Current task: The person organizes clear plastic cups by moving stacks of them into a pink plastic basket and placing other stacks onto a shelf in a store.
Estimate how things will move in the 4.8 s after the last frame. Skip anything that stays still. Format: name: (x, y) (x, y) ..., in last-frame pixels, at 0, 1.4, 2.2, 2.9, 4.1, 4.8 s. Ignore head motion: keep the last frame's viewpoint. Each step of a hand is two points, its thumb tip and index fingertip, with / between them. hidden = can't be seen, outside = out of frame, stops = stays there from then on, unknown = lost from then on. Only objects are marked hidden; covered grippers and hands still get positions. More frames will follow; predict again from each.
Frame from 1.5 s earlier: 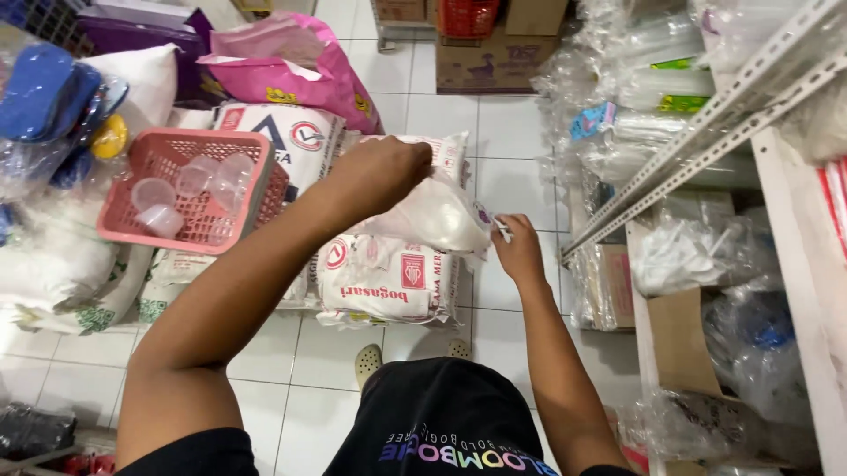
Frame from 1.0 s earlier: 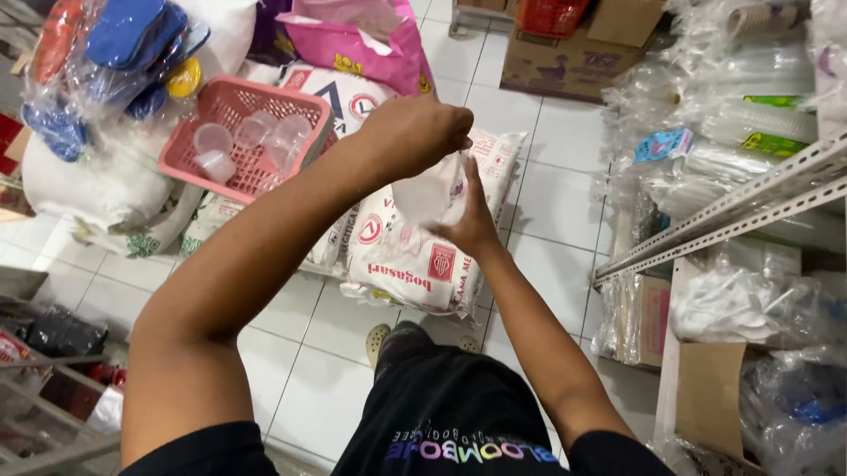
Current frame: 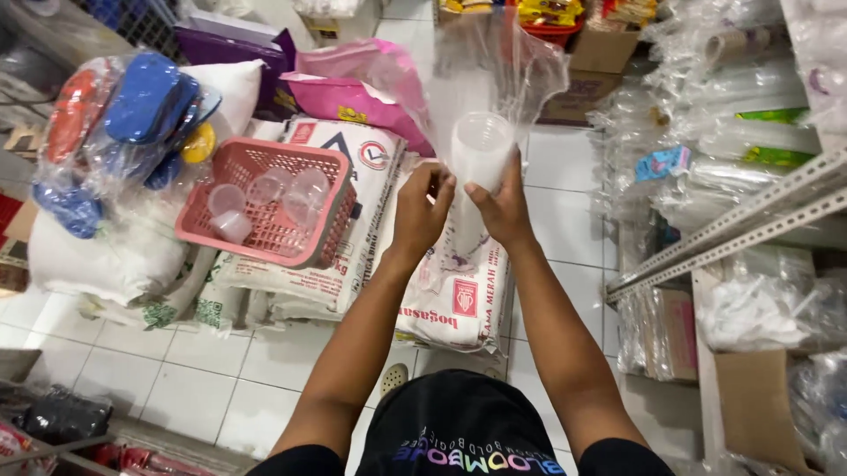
long wrapped sleeve of clear plastic cups: (476, 178) (426, 219) (305, 265) (297, 267) (362, 286) (400, 318)
left hand: (455, 184)/(448, 174) (439, 194)/(379, 161) (329, 245)/(283, 215) (313, 265)/(283, 225) (265, 318)/(288, 321) (283, 283)/(287, 272)
right hand: (470, 187)/(500, 135) (429, 184)/(439, 190) (275, 195)/(296, 182) (291, 153)/(286, 129) (488, 182)/(475, 193) (538, 302)/(529, 302)

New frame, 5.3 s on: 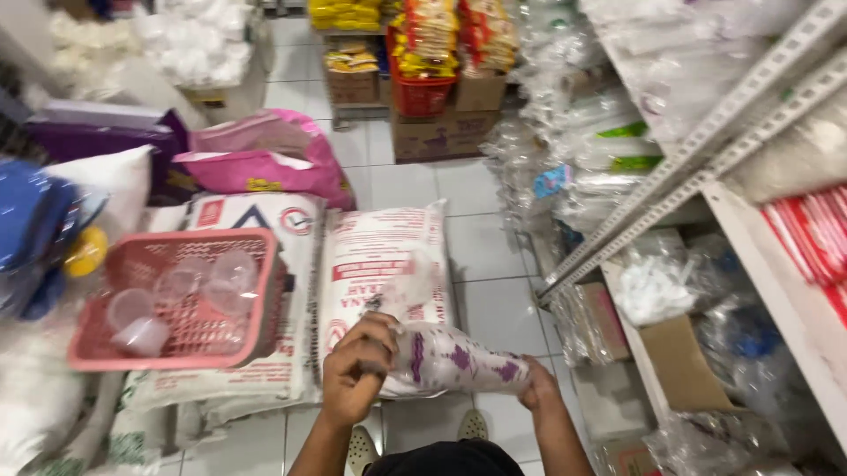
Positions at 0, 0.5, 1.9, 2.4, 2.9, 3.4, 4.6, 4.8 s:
long wrapped sleeve of clear plastic cups: (453, 362) (510, 374) (530, 130) (568, 19) outside outside outside outside
left hand: (380, 371)/(389, 365) (530, 338)/(519, 339) (548, 199)/(508, 160) (570, 111)/(540, 73) (638, 37)/(640, 0) outside (525, 68)/(523, 64) (504, 105)/(502, 101)
right hand: (520, 347)/(513, 349) (530, 369)/(507, 368) (537, 226)/(520, 232) (570, 123)/(554, 129) (639, 51)/(620, 51) (678, 14)/(659, 11) (560, 73)/(558, 83) (550, 87)/(548, 93)

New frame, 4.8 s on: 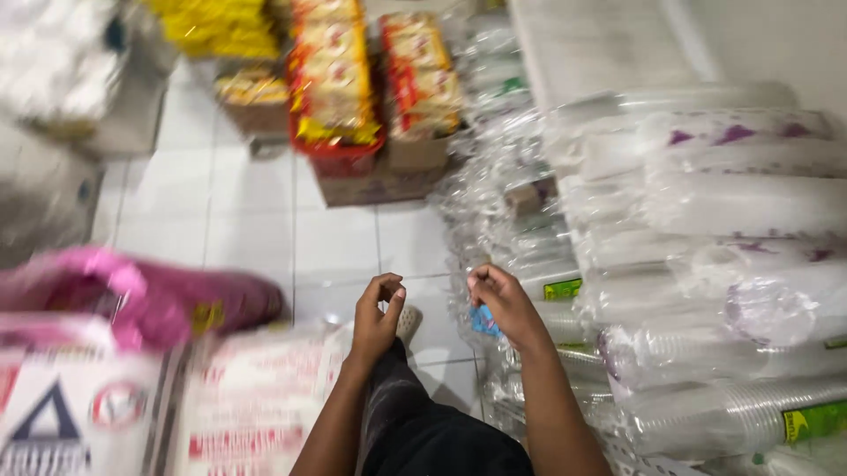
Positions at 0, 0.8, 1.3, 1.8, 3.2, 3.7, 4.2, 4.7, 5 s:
left hand: (402, 293)/(400, 282) outside outside outside outside outside outside outside outside
right hand: (470, 281)/(468, 286) (370, 402)/(373, 410) outside outside outside outside/(22, 469) outside outside outside

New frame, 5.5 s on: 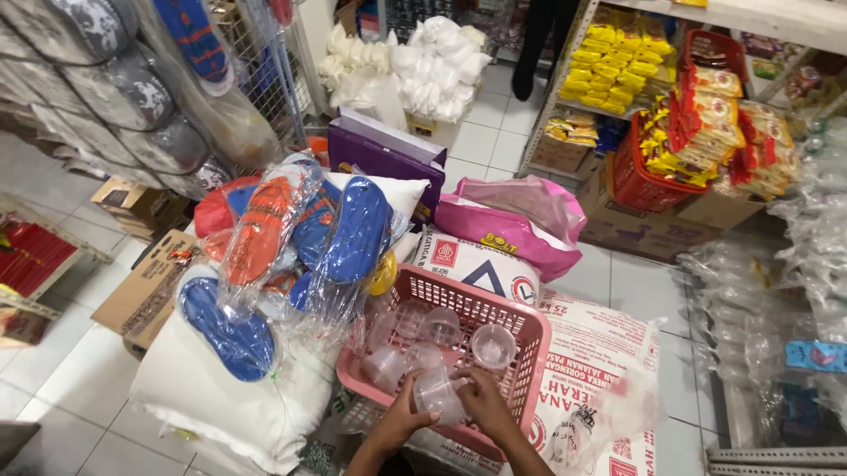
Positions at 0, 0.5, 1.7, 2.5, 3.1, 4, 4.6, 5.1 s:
short stack of clear plastic cups: (434, 393) (431, 385) (431, 391) (403, 379) (433, 382) (448, 384) (433, 406) (410, 398)
clear plastic cup: (492, 346) (494, 344) (469, 355) (474, 354) (478, 367) (484, 366) hidden hidden
left hand: (436, 414)/(426, 369) (430, 402)/(420, 359) (430, 406)/(424, 362) (404, 396)/(407, 355) (432, 395)/(436, 356) (449, 400)/(441, 361) (412, 387)/(436, 380) (402, 401)/(408, 364)
right hand: (457, 386)/(452, 377) (481, 346)/(483, 335) (472, 381)/(478, 373) (476, 384)/(482, 377) (479, 390)/(486, 387) (499, 359)/(497, 367) (439, 403)/(432, 402) (440, 378)/(426, 388)

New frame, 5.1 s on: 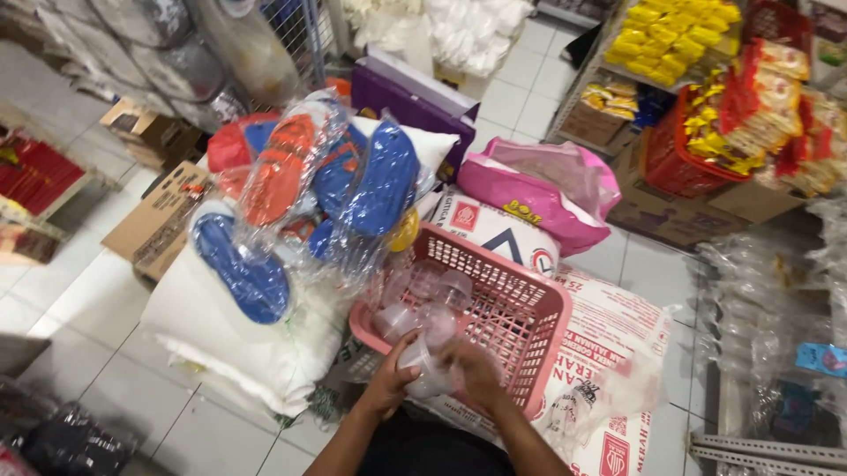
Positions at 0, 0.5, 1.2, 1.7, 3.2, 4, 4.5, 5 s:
short stack of clear plastic cups: (423, 366) (396, 363) (365, 353) (379, 349) (421, 318) (404, 336) (389, 338) (338, 378)
clear plastic cup: (451, 290) (451, 290) (451, 290) (451, 290) (451, 290) (449, 288) (458, 309) (468, 329)
left hand: (413, 368)/(420, 331) (383, 365)/(396, 329) (350, 352)/(368, 323) (361, 341)/(378, 318) (402, 311)/(415, 293) (384, 332)/(392, 311) (367, 338)/(374, 305) (305, 373)/(346, 335)
right hand: (452, 347)/(436, 355) (465, 335)/(468, 322) (445, 330)/(443, 328) (461, 339)/(459, 333) (428, 337)/(426, 313) (450, 301)/(464, 271) (476, 299)/(470, 280) (494, 340)/(495, 320)

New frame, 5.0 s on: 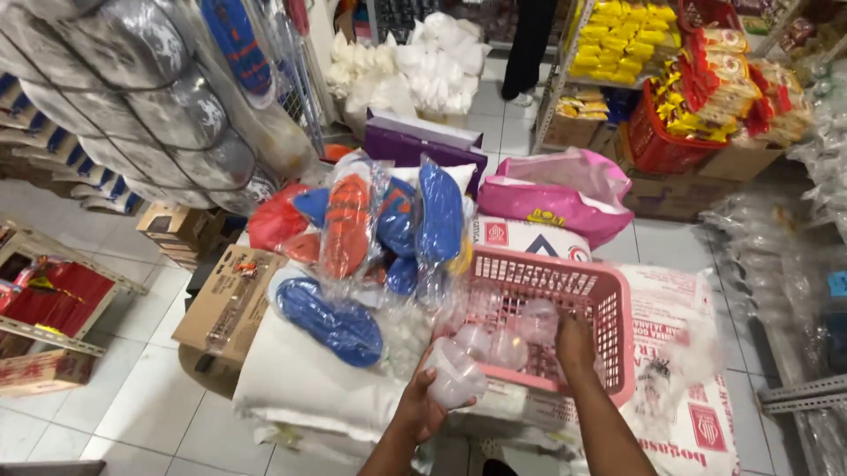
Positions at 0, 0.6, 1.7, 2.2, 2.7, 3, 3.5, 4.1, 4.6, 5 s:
short stack of clear plastic cups: (454, 374) (426, 400) (556, 377) (542, 373) (519, 367) (540, 367) (509, 374) (492, 434) (538, 415) (549, 395)
left hand: (431, 371)/(445, 339) (401, 399)/(417, 371) (562, 377)/(559, 343) (550, 391)/(534, 336) (526, 377)/(500, 346) (548, 375)/(517, 339) (511, 379)/(494, 343) (489, 470)/(475, 386) (539, 446)/(534, 377) (555, 412)/(542, 358)
right hand: (565, 325)/(560, 307) (572, 331)/(572, 312) (554, 390)/(544, 340) (550, 373)/(535, 365) (544, 364)/(543, 329) (567, 347)/(563, 349) (571, 326)/(566, 322) (520, 407)/(513, 394) (548, 401)/(536, 384) (549, 377)/(538, 368)

